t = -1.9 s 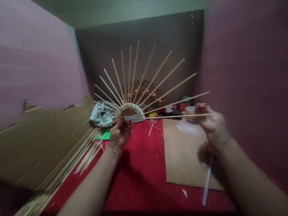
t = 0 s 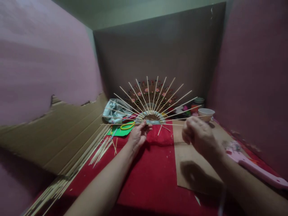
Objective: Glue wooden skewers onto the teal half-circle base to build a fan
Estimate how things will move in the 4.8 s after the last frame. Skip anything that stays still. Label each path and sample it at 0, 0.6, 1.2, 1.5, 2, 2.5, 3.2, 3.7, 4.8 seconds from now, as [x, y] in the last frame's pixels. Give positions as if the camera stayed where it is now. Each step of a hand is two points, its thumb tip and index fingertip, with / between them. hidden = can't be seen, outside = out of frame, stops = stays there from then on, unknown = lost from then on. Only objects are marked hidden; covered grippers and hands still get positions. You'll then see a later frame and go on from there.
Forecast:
skewer fan frame on teal base: [151, 112] [151, 112] [149, 111] [149, 111] [151, 111] [151, 111] [145, 136] [147, 144] [148, 144]
left hand: [146, 121]/[145, 122] [145, 121]/[145, 121] [145, 121]/[144, 120] [144, 121]/[144, 120] [145, 123]/[146, 121] [146, 123]/[146, 121] [140, 148]/[141, 143] [136, 161]/[139, 157] [155, 182]/[156, 158]
right hand: [188, 119]/[194, 129] [163, 150]/[166, 150] [161, 146]/[173, 154] [166, 150]/[167, 149] [167, 135]/[173, 146] [166, 145]/[169, 146] [165, 174]/[167, 171] [163, 180]/[158, 179] [173, 178]/[166, 178]

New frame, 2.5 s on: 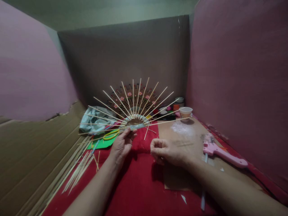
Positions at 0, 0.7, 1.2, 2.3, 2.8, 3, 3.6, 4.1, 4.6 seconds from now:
skewer fan frame on teal base: [135, 116] [131, 143] [133, 152] stops
left hand: [130, 129]/[129, 128] [126, 158]/[126, 153] [121, 174]/[124, 168] [135, 199]/[136, 170] unknown
right hand: [150, 151]/[154, 151] [149, 184]/[150, 181] [148, 190]/[142, 191] [155, 188]/[150, 188] [143, 189]/[143, 193] [143, 188]/[144, 192] [154, 169]/[154, 179] [147, 175]/[149, 182] [165, 157]/[163, 157]

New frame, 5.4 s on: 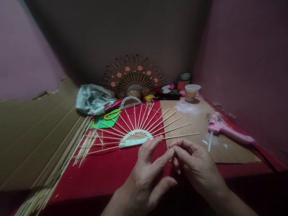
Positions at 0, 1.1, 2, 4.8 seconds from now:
left hand: [170, 183]/[177, 154] [154, 152]/[161, 155] [160, 156]/[165, 159] [65, 137]/[105, 122]
right hand: [171, 145]/[170, 147] [169, 143]/[165, 140] [167, 150]/[163, 143] unknown

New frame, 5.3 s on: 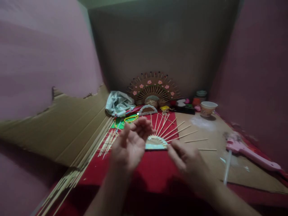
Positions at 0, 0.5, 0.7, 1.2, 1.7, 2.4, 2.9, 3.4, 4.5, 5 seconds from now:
teal-edged cardboard half-circle: [148, 110] [149, 109] [149, 103] [210, 118] outside [271, 165] outside [225, 151] [179, 148] [186, 146]
pink hot glue gun: [244, 150] [244, 150] [244, 150] [244, 150] [244, 150] [244, 143] [253, 125] [189, 121] [156, 108] [156, 109]
left hand: [129, 119]/[144, 119] [148, 106]/[146, 107] [147, 102]/[146, 102] [196, 112]/[191, 114] [273, 172]/[275, 176] [214, 152]/[216, 154] [232, 152]/[224, 151] [207, 129]/[202, 128] [171, 116]/[170, 119] [170, 117]/[165, 126]
right hand: [169, 149]/[173, 161] [181, 133]/[180, 138] [180, 136]/[178, 142] [211, 114]/[200, 114] outside/[283, 144] [266, 154]/[270, 168] outside/[279, 153] [237, 139]/[217, 141] [181, 147]/[181, 155] [188, 142]/[188, 153]

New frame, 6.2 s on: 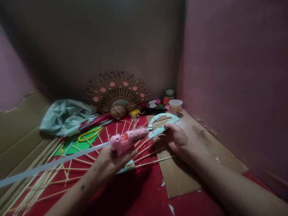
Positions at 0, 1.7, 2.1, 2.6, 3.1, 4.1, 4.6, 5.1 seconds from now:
left hand: [135, 153]/[131, 151] [139, 150]/[143, 136] [139, 149]/[143, 134] [138, 146]/[143, 132] [138, 146]/[140, 131] [141, 148]/[144, 137] [138, 148]/[138, 133] [138, 148]/[139, 135]

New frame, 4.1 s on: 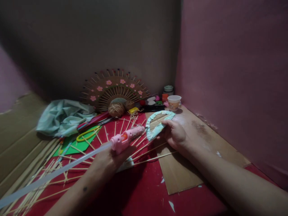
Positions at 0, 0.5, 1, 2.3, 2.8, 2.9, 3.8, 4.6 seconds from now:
left hand: [138, 145]/[141, 134] [135, 145]/[136, 131] [135, 145]/[136, 133] unknown

